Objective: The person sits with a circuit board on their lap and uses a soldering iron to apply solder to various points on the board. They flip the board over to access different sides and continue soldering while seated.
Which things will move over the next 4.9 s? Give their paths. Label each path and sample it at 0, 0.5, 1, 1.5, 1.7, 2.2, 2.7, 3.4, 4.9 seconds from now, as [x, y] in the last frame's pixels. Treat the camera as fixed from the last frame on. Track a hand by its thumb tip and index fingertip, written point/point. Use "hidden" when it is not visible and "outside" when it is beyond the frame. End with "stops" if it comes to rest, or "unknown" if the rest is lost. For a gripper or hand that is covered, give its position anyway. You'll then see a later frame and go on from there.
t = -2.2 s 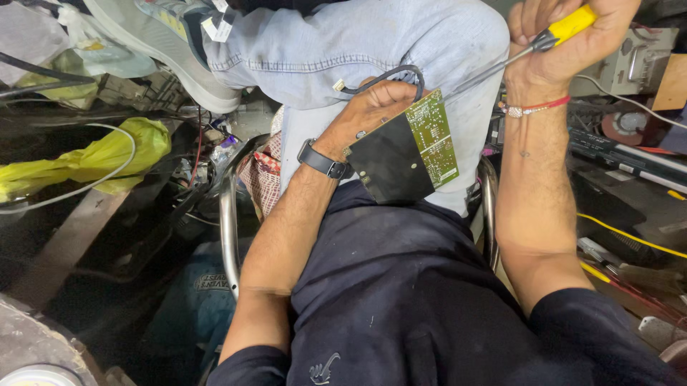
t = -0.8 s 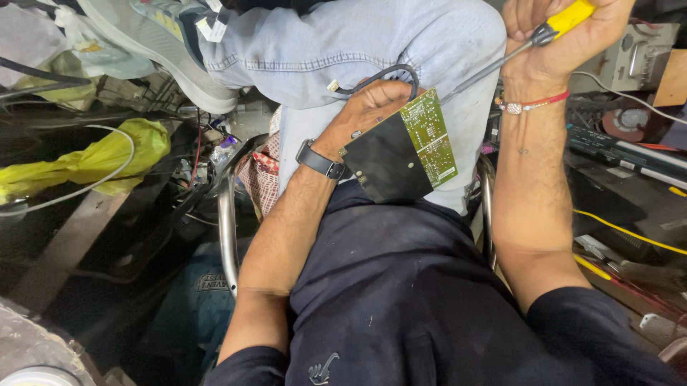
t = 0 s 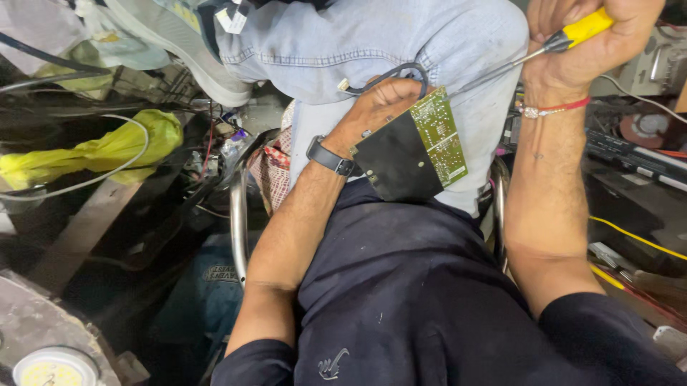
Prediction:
yellow soldering iron: [569, 36] [570, 36] [580, 40] [585, 45] [665, 50] [647, 93] [607, 131] [573, 139] [566, 147]
left hand: [419, 96]/[437, 101] [423, 98]/[441, 100] [427, 97]/[443, 99] [424, 100]/[444, 103] [421, 98]/[441, 103] [426, 90]/[445, 88] [423, 90]/[446, 85] [422, 94]/[442, 95] [426, 96]/[443, 98]
right hand: outside/[576, 22] outside/[576, 25] outside/[588, 27] outside/[599, 38] outside/[661, 60] outside/[649, 92] [596, 142]/[617, 124] [546, 152]/[584, 130] [539, 155]/[571, 141]

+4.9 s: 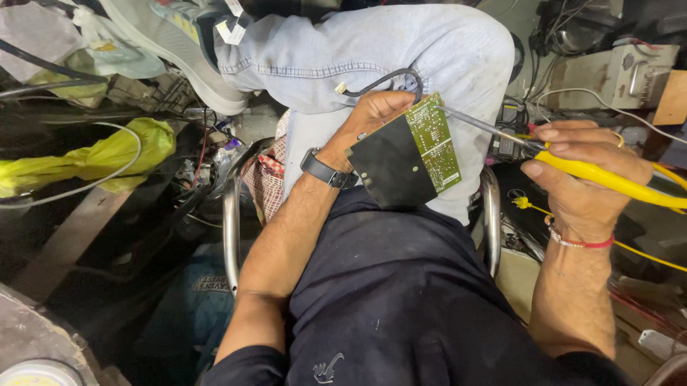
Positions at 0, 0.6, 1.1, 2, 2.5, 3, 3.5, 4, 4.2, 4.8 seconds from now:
green and orange circuit board: [406, 152] [407, 151] [406, 151] [466, 205] [466, 215] [419, 202] [379, 161] [370, 157] [373, 157] [395, 158]
yellow soldering iron: [545, 157] [537, 162] [537, 165] [593, 206] [586, 218] [589, 187] [524, 172] [471, 162] [481, 155] [562, 44]
left hand: [415, 109]/[431, 111] [414, 111]/[433, 102] [414, 109]/[420, 113] [476, 166]/[492, 153] [475, 202]/[494, 183] [429, 162]/[442, 155] [355, 126]/[368, 112] [347, 123]/[363, 109] [353, 121]/[370, 107] [394, 114]/[413, 106]
right hand: [520, 165]/[550, 151] [515, 171]/[543, 158] [512, 171]/[539, 158] [574, 226]/[606, 210] [580, 236]/[605, 223] [578, 210]/[602, 189] [511, 186]/[541, 163] [456, 175]/[478, 153] [483, 172]/[498, 139] outside/[606, 14]

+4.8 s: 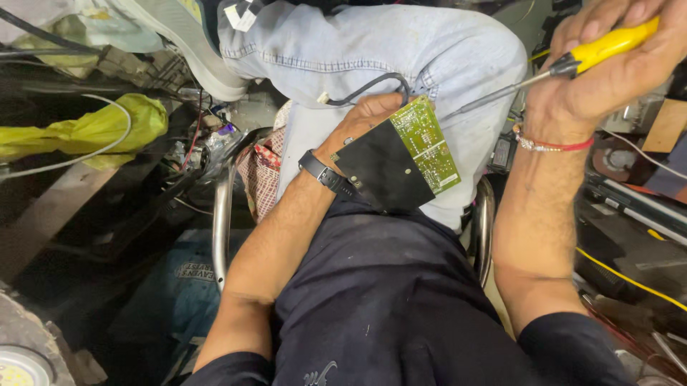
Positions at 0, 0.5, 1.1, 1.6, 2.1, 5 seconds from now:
yellow soldering iron: [577, 60] [548, 50] [546, 37] [561, 44] [554, 48] [554, 44]
left hand: [404, 111]/[424, 105] [397, 105]/[415, 108] [415, 117]/[429, 122] [415, 112]/[420, 126] [412, 111]/[426, 112] [413, 111]/[424, 119]
right hand: outside/[624, 35] outside/[594, 28] outside/[573, 14] outside/[588, 30] outside/[588, 26] outside/[592, 26]

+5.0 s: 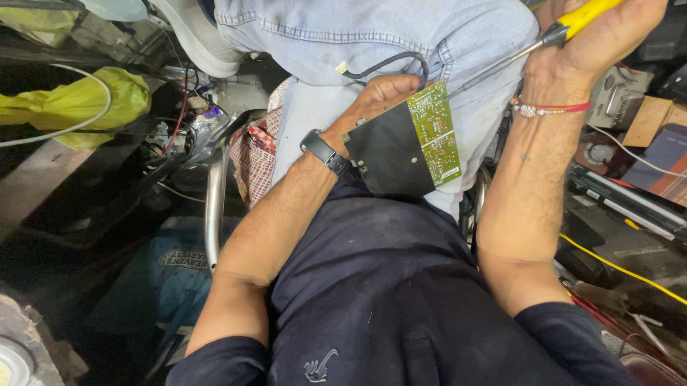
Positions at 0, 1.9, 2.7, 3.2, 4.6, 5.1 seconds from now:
yellow soldering iron: [565, 28] [548, 46] [574, 137] [554, 147] [536, 168] [541, 169]
left hand: [418, 94]/[429, 103] [422, 92]/[436, 98] [422, 98]/[443, 94] [423, 100]/[440, 95] [415, 94]/[431, 100] [416, 96]/[430, 100]
right hand: outside/[606, 10] outside/[589, 14] [595, 147]/[599, 137] [560, 164]/[589, 148] [525, 181]/[551, 176] [528, 181]/[560, 176]

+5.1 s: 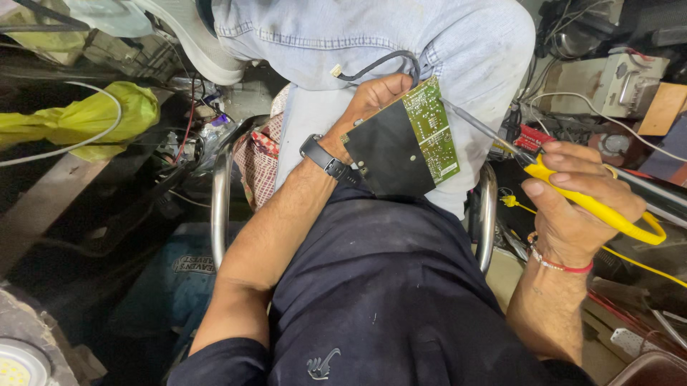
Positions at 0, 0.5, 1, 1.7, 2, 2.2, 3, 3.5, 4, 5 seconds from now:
yellow soldering iron: [536, 168] [530, 168] [524, 170] [528, 175] [523, 176] [522, 176] [520, 172] [542, 165] [532, 165] [510, 175]
left hand: [408, 99]/[424, 102] [409, 99]/[421, 105] [412, 100]/[421, 104] [420, 97]/[447, 90] [419, 93]/[447, 81] [418, 90]/[449, 78] [420, 90]/[445, 84] [419, 83]/[443, 71] [419, 86]/[442, 82] [405, 90]/[419, 89]
right hand: [523, 180]/[555, 175] [519, 180]/[549, 173] [514, 183]/[541, 175] [517, 188]/[546, 183] [513, 188]/[541, 183] [512, 187]/[540, 182] [516, 185]/[544, 180] [527, 181]/[562, 167] [518, 182]/[549, 169] [495, 183]/[525, 180]

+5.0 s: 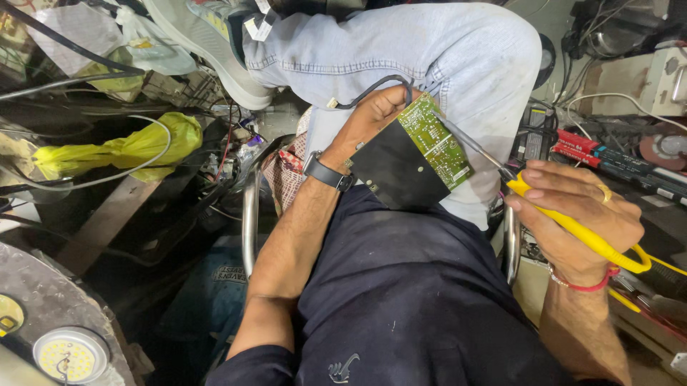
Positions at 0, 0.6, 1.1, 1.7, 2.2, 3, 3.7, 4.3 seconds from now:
green and orange circuit board: [412, 155] [413, 162] [413, 157] [421, 154] [429, 167] [527, 181] [502, 174] [470, 173]
yellow soldering iron: [518, 186] [596, 180] [592, 171] outside hidden hidden hidden hidden
left hand: [415, 109]/[429, 107] [386, 99]/[393, 82] [372, 96]/[379, 78] [390, 104]/[398, 93] [402, 123]/[411, 106] [509, 150]/[523, 130] [464, 139]/[472, 123] [451, 145]/[459, 118]
right hand: [505, 194]/[534, 190] [594, 194]/[629, 188] [588, 188]/[621, 175] outside unknown

